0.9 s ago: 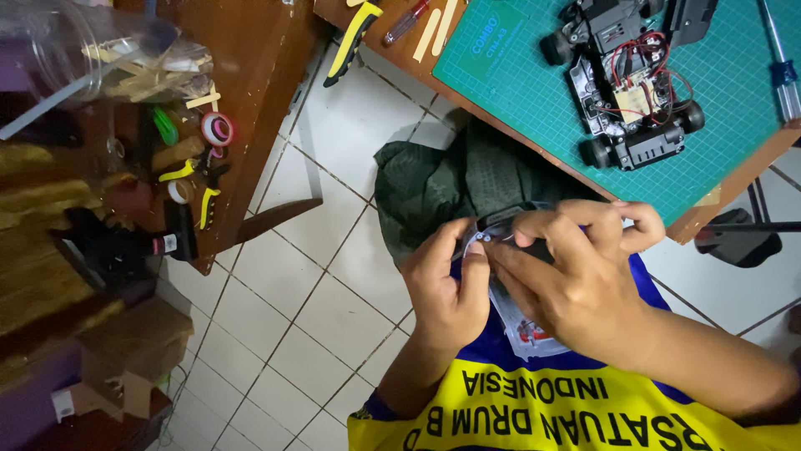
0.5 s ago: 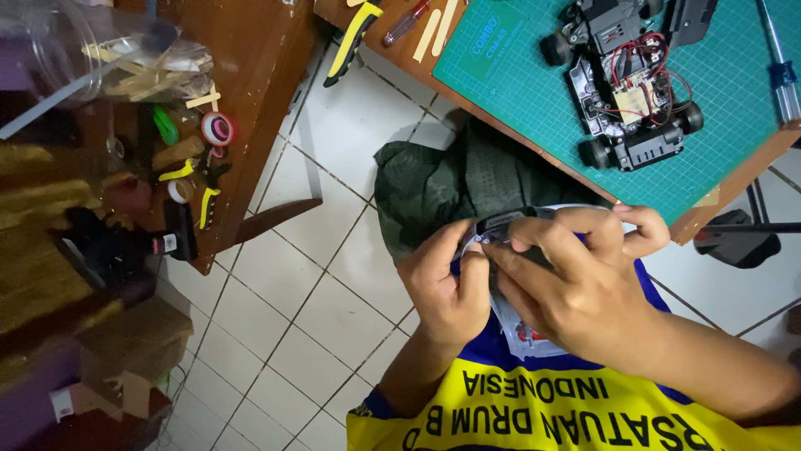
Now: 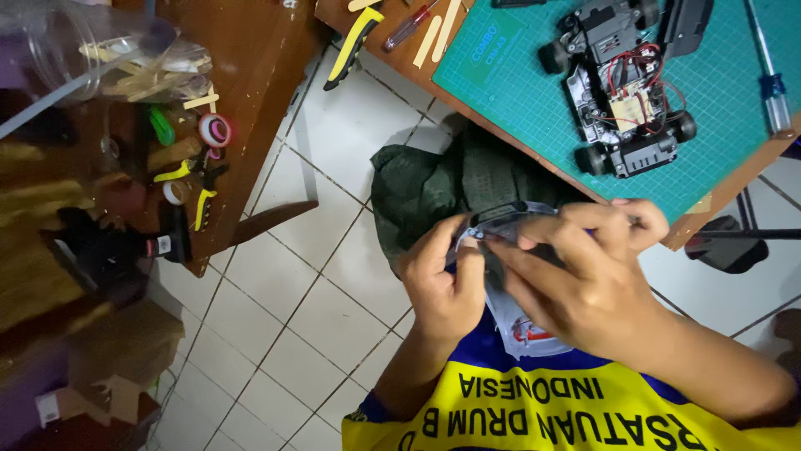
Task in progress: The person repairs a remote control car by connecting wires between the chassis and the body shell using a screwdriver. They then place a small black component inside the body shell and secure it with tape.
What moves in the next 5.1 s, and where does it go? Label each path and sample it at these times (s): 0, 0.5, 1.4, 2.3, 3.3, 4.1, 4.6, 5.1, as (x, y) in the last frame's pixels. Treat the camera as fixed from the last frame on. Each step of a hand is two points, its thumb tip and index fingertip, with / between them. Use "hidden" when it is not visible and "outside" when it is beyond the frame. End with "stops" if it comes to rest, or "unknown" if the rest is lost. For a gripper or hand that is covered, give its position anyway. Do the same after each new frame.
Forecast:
grey toy car body shell: (519, 278) (527, 281) (526, 282) (525, 285) (475, 264) (411, 215) hidden hidden
left hand: (466, 237)/(473, 217) (473, 236)/(476, 218) (470, 237)/(476, 217) (466, 234)/(474, 217) (407, 298)/(486, 230) (391, 210)/(434, 186) outside outside
right hand: (511, 273)/(498, 245) (526, 252)/(530, 181) (530, 260)/(530, 176) (529, 258)/(524, 174) (487, 208)/(471, 144) (391, 231)/(345, 200) (716, 5)/outside (710, 99)/(719, 48)

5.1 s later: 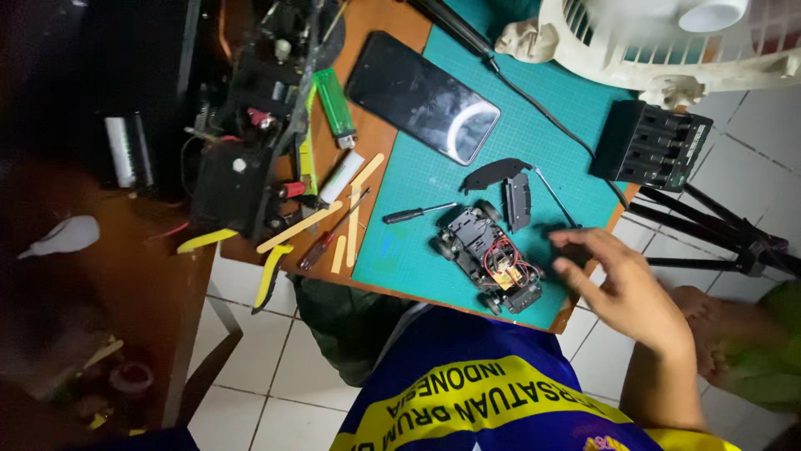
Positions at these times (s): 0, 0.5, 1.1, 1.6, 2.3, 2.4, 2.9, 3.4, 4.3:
black RC car chassis with wires: (489, 258) (489, 258) (489, 258) (506, 223) (505, 232) (504, 230) (479, 262) (399, 291) (338, 328)
left hand: (242, 73)/(205, 65) (263, 89)/(242, 84) (413, 214)/(409, 207) (459, 186)/(455, 186) (362, 214)/(374, 219) (344, 236)/(358, 241) (316, 290)/(319, 285) (386, 317)/(393, 307) (329, 368)/(328, 359)
right hand: (554, 270)/(554, 237) (519, 304)/(538, 222) (495, 296)/(539, 216) (490, 271)/(546, 217) (496, 272)/(556, 215) (495, 272)/(556, 217) (475, 305)/(529, 254) (406, 347)/(421, 300) (420, 337)/(420, 308)

